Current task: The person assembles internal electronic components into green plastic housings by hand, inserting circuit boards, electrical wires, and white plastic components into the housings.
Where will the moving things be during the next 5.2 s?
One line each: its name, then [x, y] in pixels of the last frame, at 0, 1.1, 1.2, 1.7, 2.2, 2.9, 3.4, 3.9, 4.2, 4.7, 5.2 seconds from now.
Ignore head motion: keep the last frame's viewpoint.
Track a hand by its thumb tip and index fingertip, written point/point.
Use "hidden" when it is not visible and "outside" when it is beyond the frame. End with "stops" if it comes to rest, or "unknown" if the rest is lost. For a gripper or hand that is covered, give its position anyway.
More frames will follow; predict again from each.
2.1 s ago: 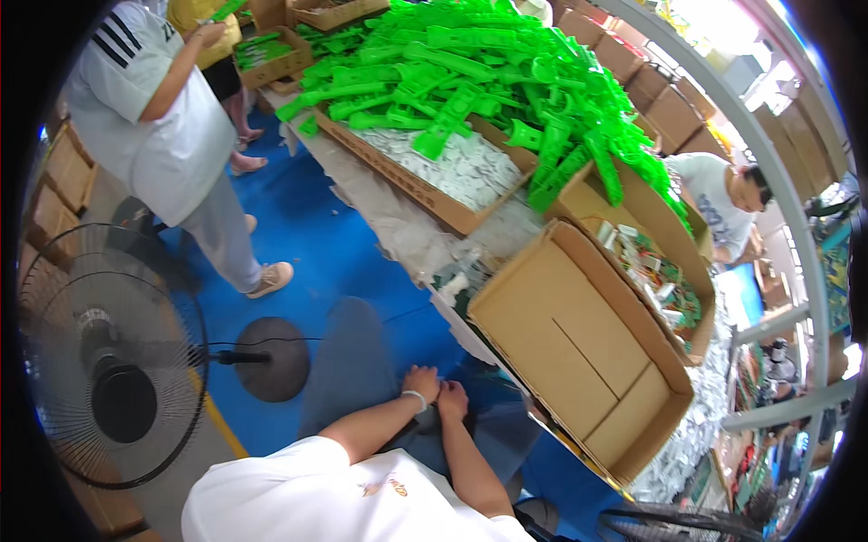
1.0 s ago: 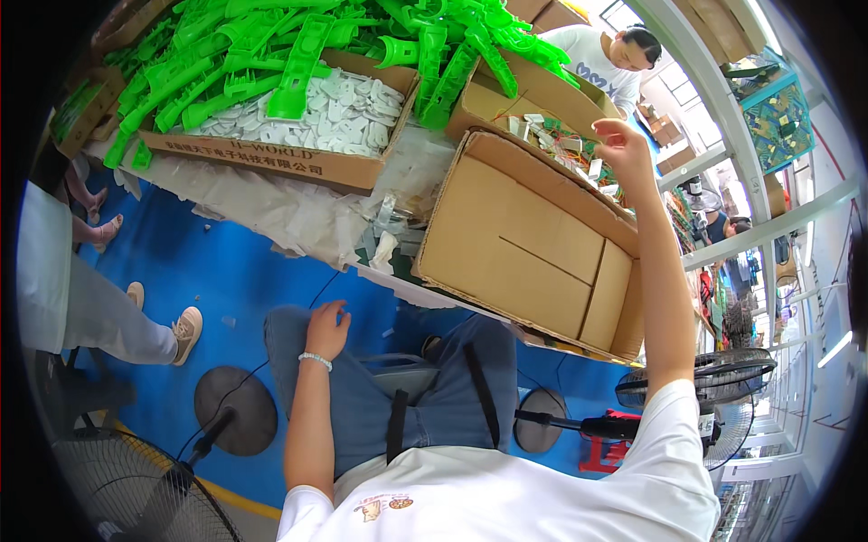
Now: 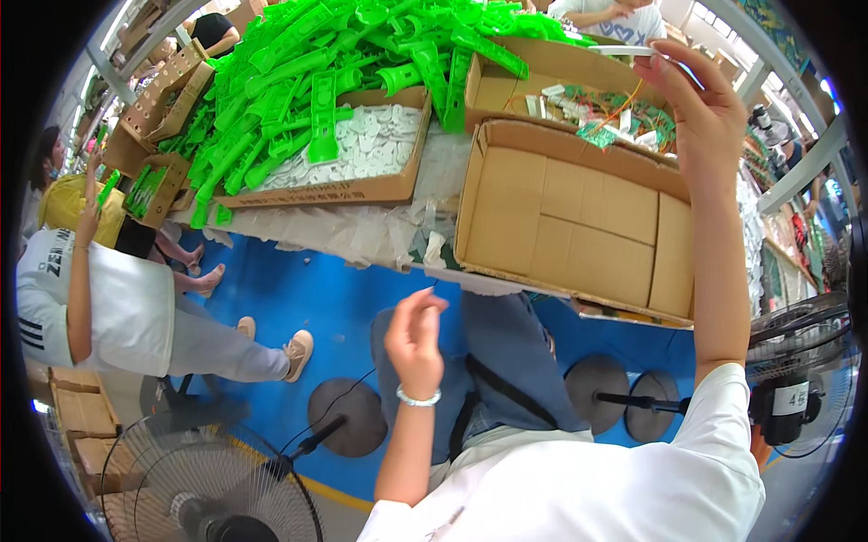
green plastic housing: [323, 117] [323, 117] [323, 117] [323, 117] [323, 117] [324, 110] [421, 232] [456, 257] [466, 260] [467, 264] [465, 271]
circuit board with wires and white component: [595, 134] [557, 325] [559, 321] [542, 291] [537, 194] [528, 193] [500, 245] [471, 316] [479, 320] [474, 324] [472, 330]
left hand: [429, 310]/[426, 290] [538, 337]/[543, 268] [538, 335]/[548, 280] [523, 301]/[523, 284] [426, 144]/[422, 126] [354, 118]/[335, 105] [387, 229]/[410, 195] [429, 284]/[423, 239] [454, 328]/[426, 269] [445, 328]/[425, 279] [442, 330]/[425, 275]
right hand: [661, 65]/[652, 45] [571, 325]/[570, 307] [574, 319]/[575, 306] [561, 295]/[561, 286] [550, 188]/[547, 187] [539, 185]/[537, 187] [526, 237]/[515, 231] [492, 306]/[487, 293] [495, 310]/[498, 294] [489, 316]/[493, 300] [489, 325]/[475, 293]

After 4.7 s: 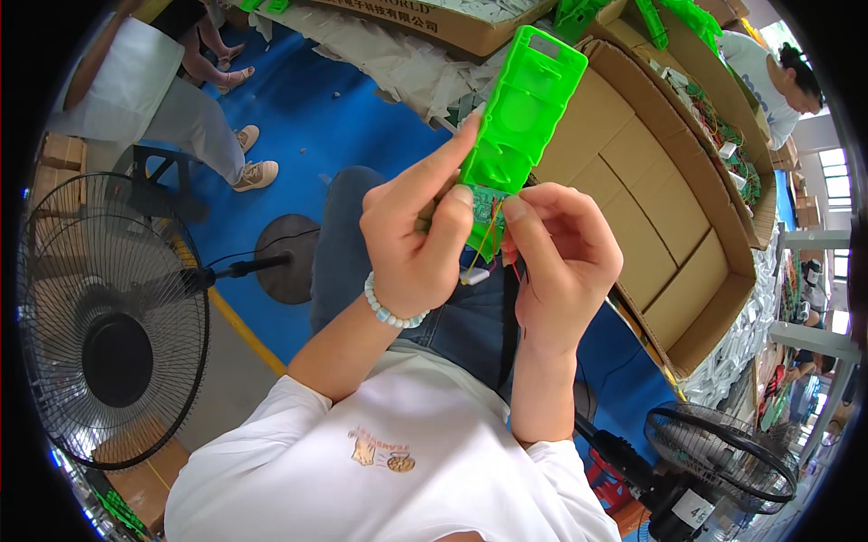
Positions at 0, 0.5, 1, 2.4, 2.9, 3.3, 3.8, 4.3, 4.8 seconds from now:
green plastic housing: [518, 138] [511, 144] [503, 121] [489, 193] [482, 248] [482, 236] [490, 204] [409, 168] [313, 170]
circuit board with wires and white component: [487, 206] [482, 211] [485, 170] [467, 247] [433, 299] [448, 284] [463, 256] [401, 205] [319, 200]
left hand: [451, 191]/[465, 119] [447, 189]/[467, 115] [452, 147]/[479, 75] [468, 231]/[475, 165] [428, 232]/[476, 213] [445, 230]/[478, 240] [453, 214]/[482, 220] [381, 166]/[413, 155] [296, 161]/[328, 139]
right hand: [510, 208]/[524, 193] [505, 217]/[509, 174] [537, 209]/[540, 183] [552, 206]/[560, 166] [521, 200]/[530, 158] [493, 215]/[488, 192] [492, 181]/[495, 152] outside outside

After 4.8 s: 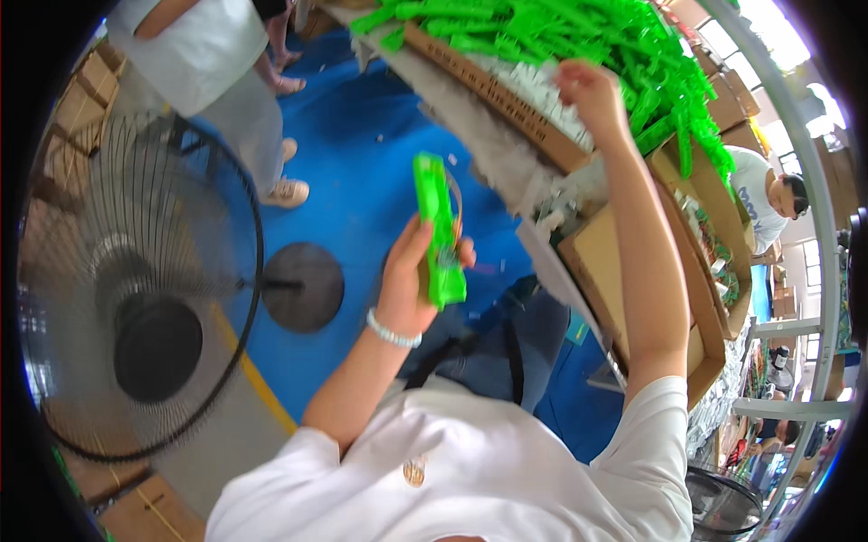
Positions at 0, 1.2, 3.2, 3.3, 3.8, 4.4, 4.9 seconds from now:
green plastic housing: [438, 228] [585, 295] [587, 249] [636, 253] [654, 241] stops
circuit board with wires and white component: [446, 257] hidden [590, 299] [637, 292] [611, 243] stops
small white plastic piece: [555, 73] [586, 335] [567, 295] [612, 279] hidden hidden hidden
green plastic housing: hidden hidden hidden hidden [655, 105] [628, 80] [668, 66]
left hand: [431, 215]/[456, 205] [601, 286]/[600, 257] [563, 258]/[594, 252] [575, 261]/[589, 238] [564, 226]/[578, 221] [598, 86]/[622, 83] [614, 59]/[633, 37]
right hand: [559, 83]/[562, 74] [597, 335]/[608, 317] [563, 316]/[605, 289] [609, 304]/[642, 293] [606, 288]/[618, 275] [676, 339]/[688, 327] [732, 261]/[732, 268]

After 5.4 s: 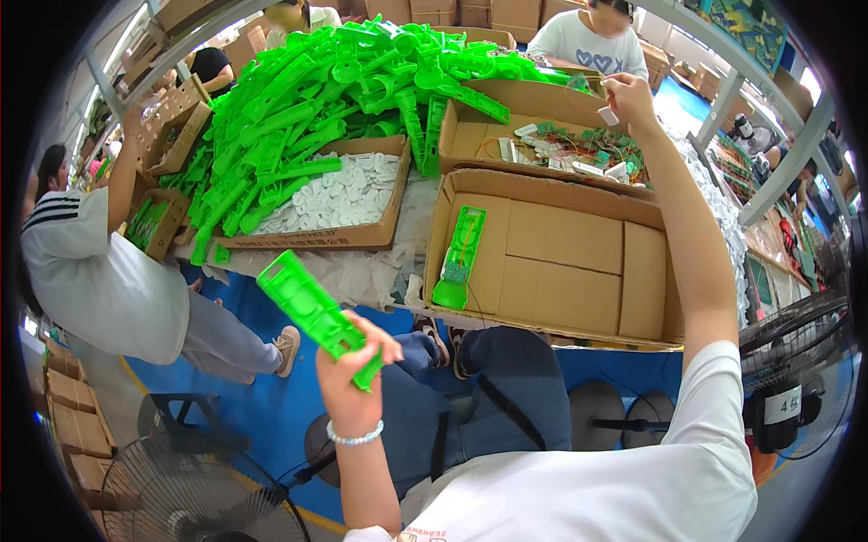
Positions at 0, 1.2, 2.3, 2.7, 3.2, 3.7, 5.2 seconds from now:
green plastic housing: [320, 317] [394, 293] [401, 303] [435, 295] [451, 304] [464, 300] [463, 314]
circuit board with wires and white component: [580, 84] [503, 291] [508, 317] [491, 322] [467, 334] [475, 332] [472, 345]
left hand: [366, 341]/[362, 313] [498, 301]/[470, 282] [494, 324]/[456, 295] [410, 290]/[453, 289] [424, 304]/[440, 278] [439, 308]/[440, 277] [446, 345]/[442, 291]
right hand: [602, 84]/[599, 86] [538, 301]/[543, 278] [524, 318]/[519, 308] [511, 320]/[507, 310] [487, 327]/[484, 319] [495, 324]/[491, 317] [487, 333]/[491, 312]

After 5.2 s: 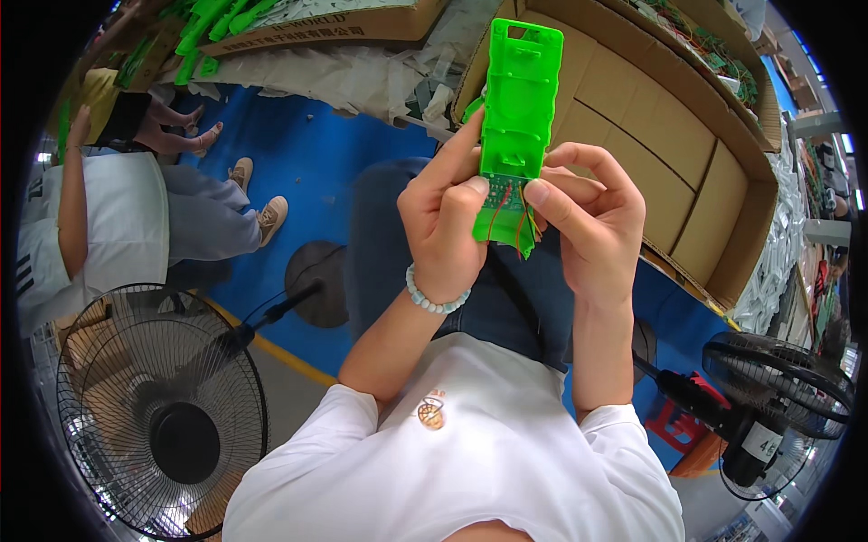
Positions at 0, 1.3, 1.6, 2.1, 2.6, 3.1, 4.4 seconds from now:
green plastic housing: [517, 133] [513, 177] [531, 193] [542, 196] [511, 187] [508, 183] [548, 99]
circuit board with wires and white component: [505, 192] [495, 249] [502, 266] [502, 272] [485, 255] [491, 257] [541, 110]
left hand: [466, 183]/[477, 106] [483, 205]/[501, 146] [492, 229]/[510, 165] [487, 220]/[532, 175] [469, 199]/[518, 208] [465, 221]/[498, 212] outside
right hand: [533, 182]/[543, 155] [606, 157]/[638, 147] [614, 161]/[644, 158] [597, 133]/[602, 95] [537, 167]/[523, 138] [516, 166]/[507, 127] [611, 96]/[606, 65]

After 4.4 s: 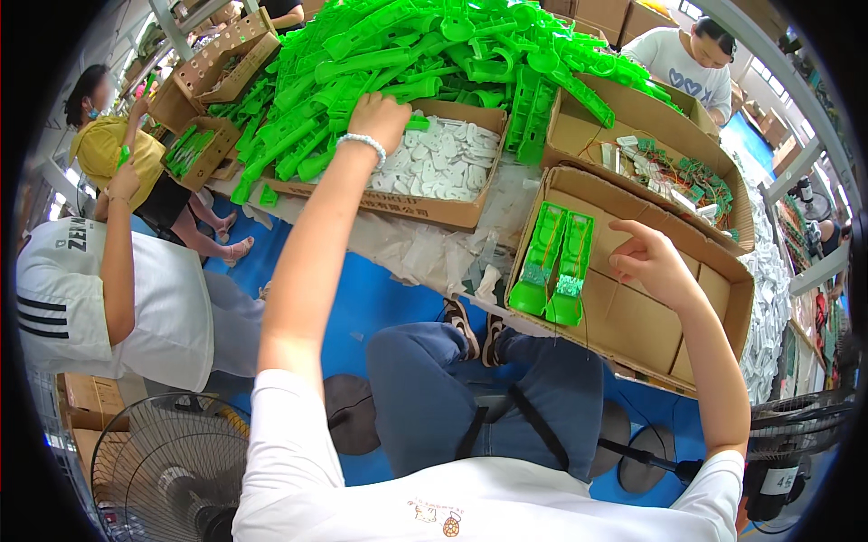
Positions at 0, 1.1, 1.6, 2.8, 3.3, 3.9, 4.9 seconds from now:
green plastic housing: [380, 123] [424, 376] [420, 394] [495, 380] [503, 384] [618, 250] [595, 270]
circuit board with wires and white component: hidden [719, 139] [687, 139] [751, 82] [757, 68] [672, 268] [578, 307]
left hand: [385, 123]/[401, 112] [389, 361]/[421, 352] [409, 387]/[409, 370] [508, 389]/[497, 349] [521, 391]/[506, 349] [656, 285]/[615, 209] [563, 256]/[570, 219]
right hand: [616, 260]/[611, 229] [724, 137]/[723, 133] [692, 142]/[690, 134] [760, 94]/[762, 88] [772, 89]/[774, 81] [693, 266]/[694, 244] [601, 305]/[601, 293]

